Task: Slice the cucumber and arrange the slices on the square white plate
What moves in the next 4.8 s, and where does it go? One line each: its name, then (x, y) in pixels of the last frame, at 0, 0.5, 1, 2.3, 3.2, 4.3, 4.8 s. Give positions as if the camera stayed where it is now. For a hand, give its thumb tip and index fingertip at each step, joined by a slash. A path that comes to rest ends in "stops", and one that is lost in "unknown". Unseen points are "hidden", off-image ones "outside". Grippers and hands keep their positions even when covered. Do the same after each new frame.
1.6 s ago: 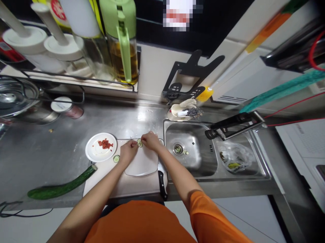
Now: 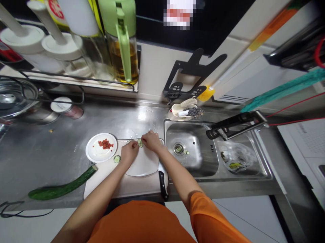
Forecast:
thin cucumber slice: (117, 159) (117, 159) (117, 159) (117, 159) (130, 164) (152, 158) (152, 155)
left hand: (137, 145)/(138, 145) (137, 145)/(137, 144) (137, 144)/(137, 144) (115, 162)/(116, 158) (129, 164)/(128, 162) (149, 157)/(149, 157) (149, 155)/(150, 155)
right hand: (143, 140)/(143, 142) (143, 139)/(143, 141) (145, 141)/(144, 142) (140, 170)/(139, 171) (133, 162)/(131, 162) (156, 154)/(154, 153) (156, 150)/(154, 152)

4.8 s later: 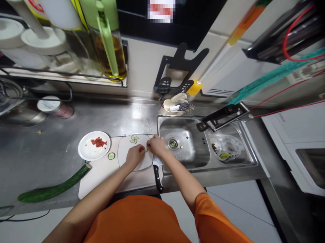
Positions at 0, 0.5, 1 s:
right hand: (150, 145)/(148, 146) (151, 150)/(150, 149) (152, 156)/(149, 147)

